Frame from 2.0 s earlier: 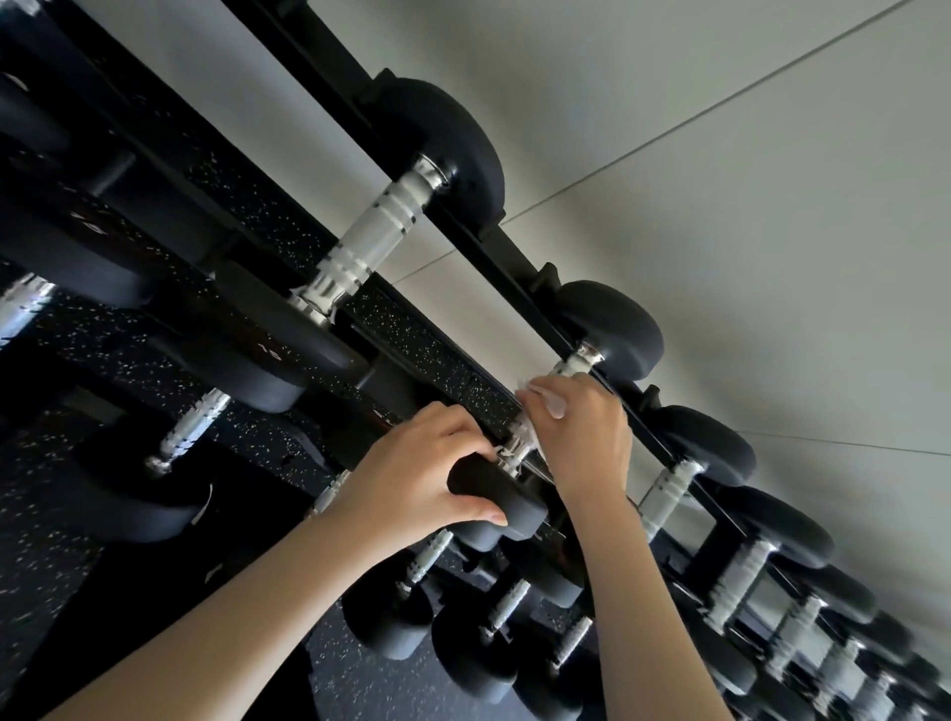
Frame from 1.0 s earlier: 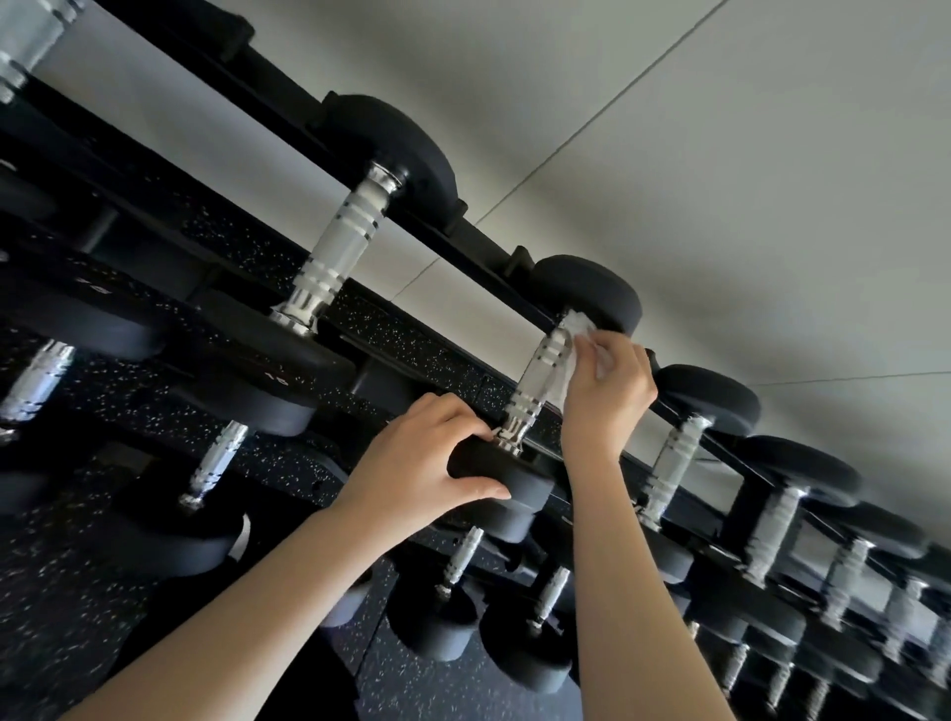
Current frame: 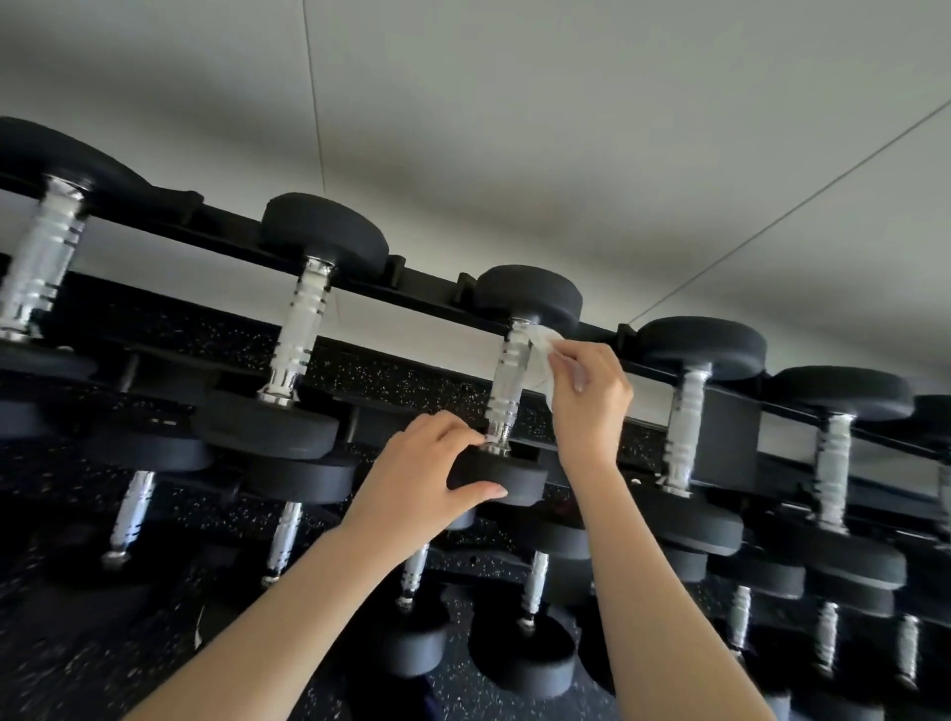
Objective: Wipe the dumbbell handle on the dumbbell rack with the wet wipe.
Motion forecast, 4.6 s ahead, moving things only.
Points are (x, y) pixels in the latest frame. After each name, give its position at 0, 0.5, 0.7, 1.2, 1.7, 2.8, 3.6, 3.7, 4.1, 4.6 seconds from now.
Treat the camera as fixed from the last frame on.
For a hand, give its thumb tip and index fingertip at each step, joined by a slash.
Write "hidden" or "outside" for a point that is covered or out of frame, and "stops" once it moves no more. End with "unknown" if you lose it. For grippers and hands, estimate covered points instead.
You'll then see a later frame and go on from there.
white wet wipe: (544, 357) (517, 324) (503, 359) (497, 434) (517, 425) (537, 350) (510, 418) (509, 423) (524, 424) (486, 419)
left hand: (509, 483)/(490, 434) (502, 485)/(485, 442) (506, 488)/(486, 444) (504, 486)/(486, 446) (502, 487)/(484, 449) (502, 488)/(486, 450) (502, 486)/(488, 449) (501, 486)/(487, 449) (503, 488)/(485, 448) (479, 489)/(473, 442)
right hand: (556, 358)/(552, 349) (530, 332)/(528, 325) (513, 364)/(512, 358) (506, 438)/(506, 433) (518, 422)/(518, 416) (538, 346)/(540, 345) (517, 398)/(515, 402) (515, 403)/(514, 406) (515, 415)/(516, 419) (491, 433)/(486, 427)

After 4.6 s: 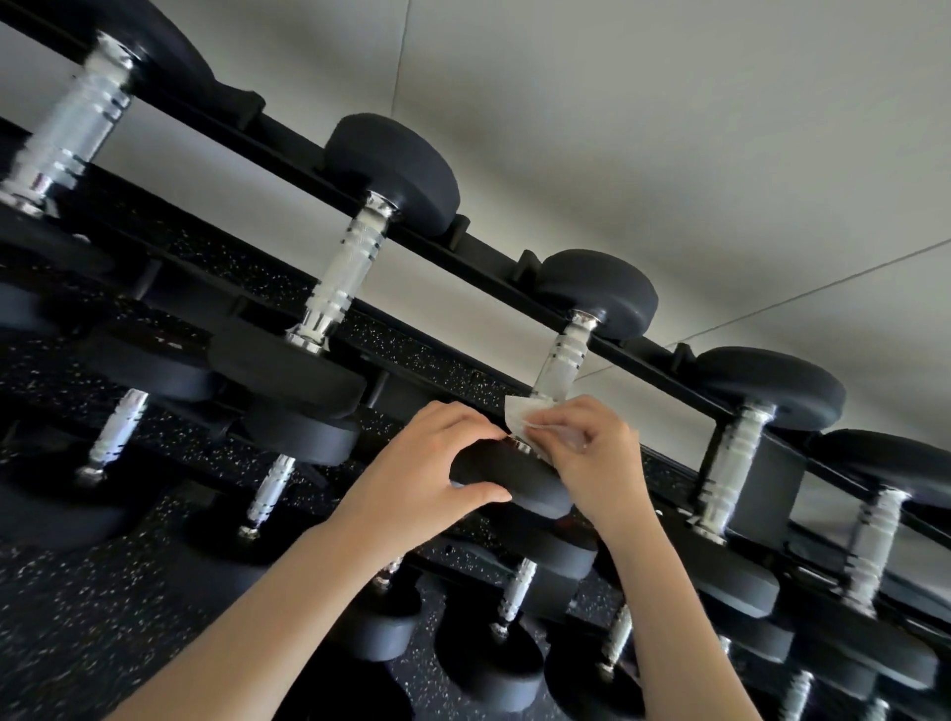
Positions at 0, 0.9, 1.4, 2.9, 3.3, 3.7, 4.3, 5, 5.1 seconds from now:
white wet wipe: (526, 415) (525, 403) (543, 391) (752, 484) (808, 501) (774, 442) (757, 423) (724, 521) (730, 521)
left hand: (509, 491)/(510, 438) (508, 487)/(496, 432) (508, 488)/(497, 434) (665, 514)/(636, 461) (772, 594)/(721, 534) (781, 610)/(728, 536) (771, 605)/(726, 535) stops
right hand: (529, 432)/(525, 423) (513, 398)/(514, 398) (519, 374)/(525, 372) (769, 470)/(777, 464) (824, 486)/(824, 482) (791, 436)/(787, 427) (759, 432)/(758, 427) (725, 533)/(730, 529) (727, 533)/(734, 529)

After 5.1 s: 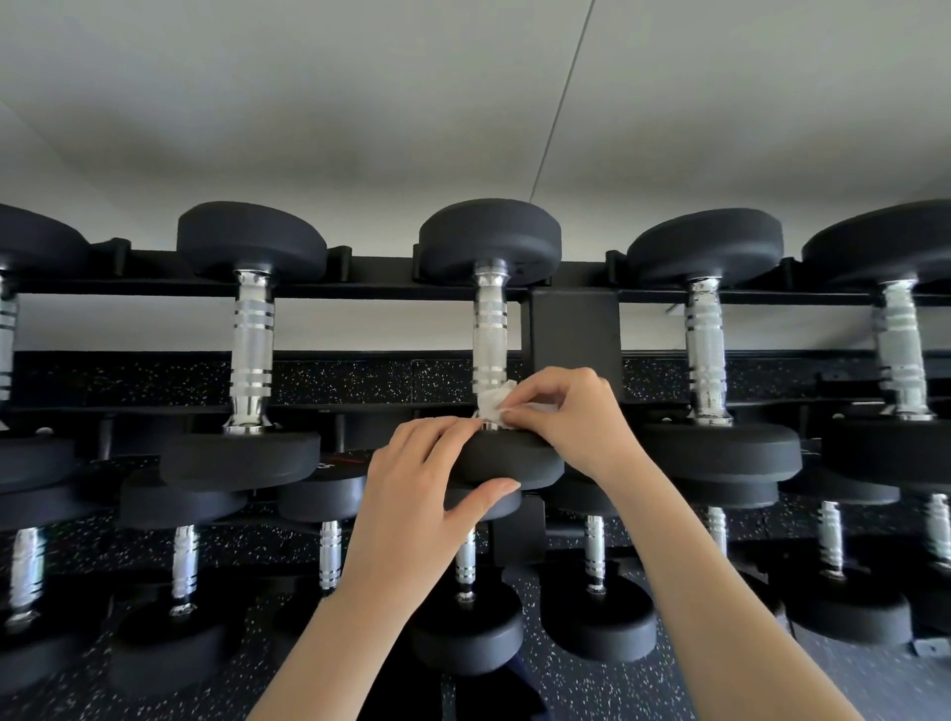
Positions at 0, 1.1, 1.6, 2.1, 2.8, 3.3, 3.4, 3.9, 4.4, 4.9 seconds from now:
white wet wipe: (498, 400) (516, 308) (507, 340) (513, 392) (483, 394) (466, 399) (466, 398) (466, 384) (467, 385) (475, 387)
left hand: (511, 472)/(483, 421) (514, 473)/(484, 421) (514, 469)/(484, 422) (515, 474)/(485, 423) (460, 487)/(449, 422) (457, 487)/(445, 429) (460, 487)/(447, 427) (466, 486)/(446, 429) (449, 481)/(444, 428) (463, 486)/(445, 429)
right hand: (501, 413)/(503, 407) (513, 297)/(511, 290) (504, 323)/(499, 316) (504, 375)/(504, 370) (487, 408)/(485, 401) (470, 399)/(459, 399) (470, 396)/(458, 400) (448, 370)/(462, 373) (455, 385)/(467, 381) (468, 379)/(469, 377)

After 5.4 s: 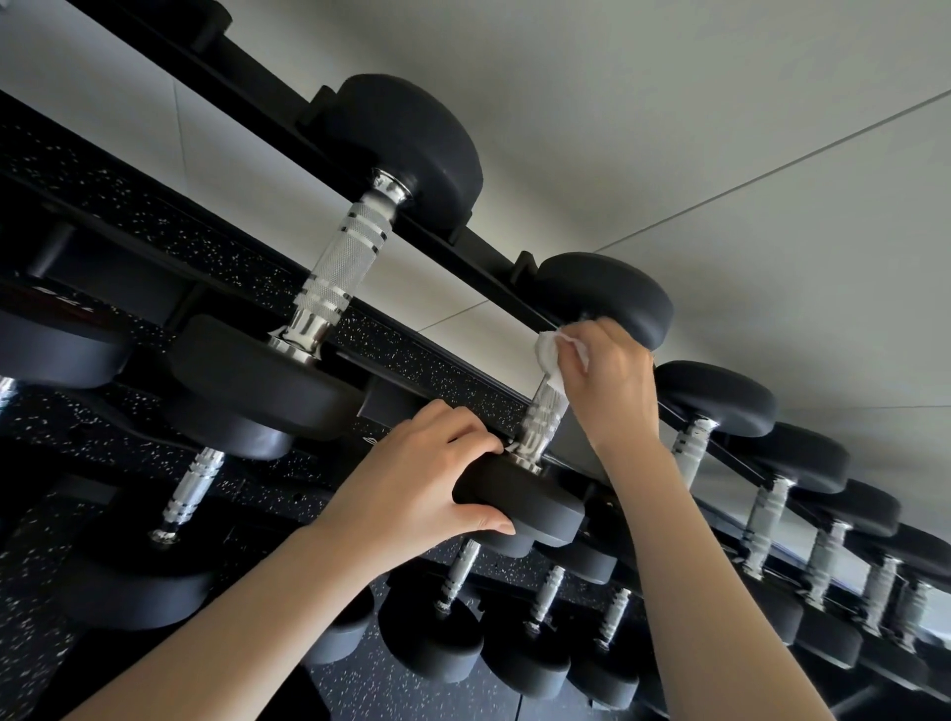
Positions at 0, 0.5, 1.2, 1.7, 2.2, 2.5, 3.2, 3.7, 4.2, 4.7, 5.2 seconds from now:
white wet wipe: (553, 354) (559, 348) (627, 400) (753, 494) (714, 463) (711, 448) (704, 439) (693, 457) (680, 516) (693, 483) (702, 433)
left hand: (515, 523)/(499, 454) (517, 522)/(499, 456) (604, 544)/(562, 470) (727, 594)/(680, 531) (732, 608)/(681, 542) (725, 597)/(678, 540) (715, 590)/(674, 538) (720, 593)/(674, 539) (717, 598)/(678, 540) stops
right hand: (570, 338)/(565, 335) (575, 335)/(576, 329) (662, 401)/(660, 404) (776, 485)/(778, 483) (730, 452)/(729, 444) (720, 447)/(740, 448) (704, 449)/(716, 431) (691, 461)/(696, 458) (674, 526)/(687, 524) (688, 486)/(706, 487) (709, 439)/(710, 431)

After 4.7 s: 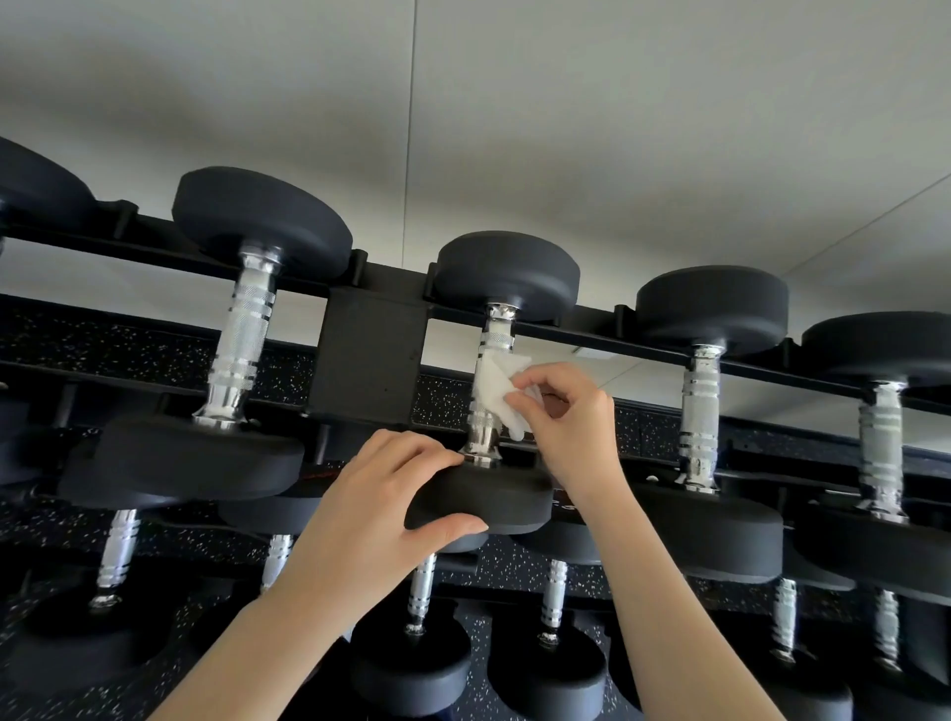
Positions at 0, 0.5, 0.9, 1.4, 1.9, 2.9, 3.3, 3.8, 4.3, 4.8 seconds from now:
white wet wipe: (502, 388) (512, 325) (517, 335) (519, 325) (526, 342) (506, 438) (473, 438) (450, 419) (469, 429) (465, 394)
left hand: (485, 518)/(465, 463) (484, 518)/(467, 465) (483, 518)/(466, 465) (484, 513)/(466, 464) (484, 518)/(465, 463) (484, 518)/(464, 461) (471, 526)/(459, 460) (460, 519)/(457, 460) stops
right hand: (508, 395)/(510, 386) (524, 329)/(522, 319) (527, 344)/(523, 327) (517, 342)/(518, 332) (512, 355)/(514, 336) (503, 456)/(529, 460) (486, 448)/(481, 443) (444, 433)/(456, 425) (444, 431)/(456, 419) (475, 403)/(481, 398)

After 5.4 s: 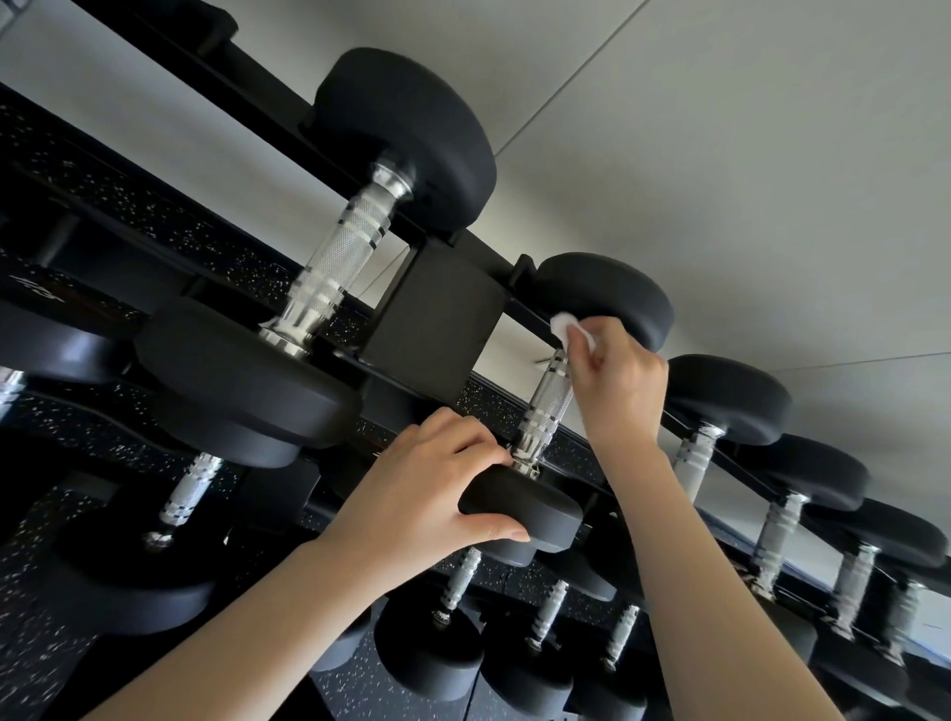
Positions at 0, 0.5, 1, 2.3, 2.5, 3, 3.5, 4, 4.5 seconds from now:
white wet wipe: (568, 329) (627, 373) (754, 488) (705, 436) (698, 456) (677, 527) (692, 491) (710, 452) (703, 446)
left hand: (528, 527)/(505, 465) (540, 534)/(511, 467) (702, 593)/(653, 519) (715, 614)/(690, 555) (715, 612)/(690, 554) (716, 622)/(690, 555) (714, 623)/(699, 557) stops
right hand: (579, 325)/(587, 337) (640, 370)/(646, 380) (761, 496)/(766, 500) (713, 445)/(713, 442) (706, 466)/(709, 464) (675, 533)/(687, 535) (694, 491)/(696, 492) (714, 452)/(714, 450) (693, 452)/(693, 435)

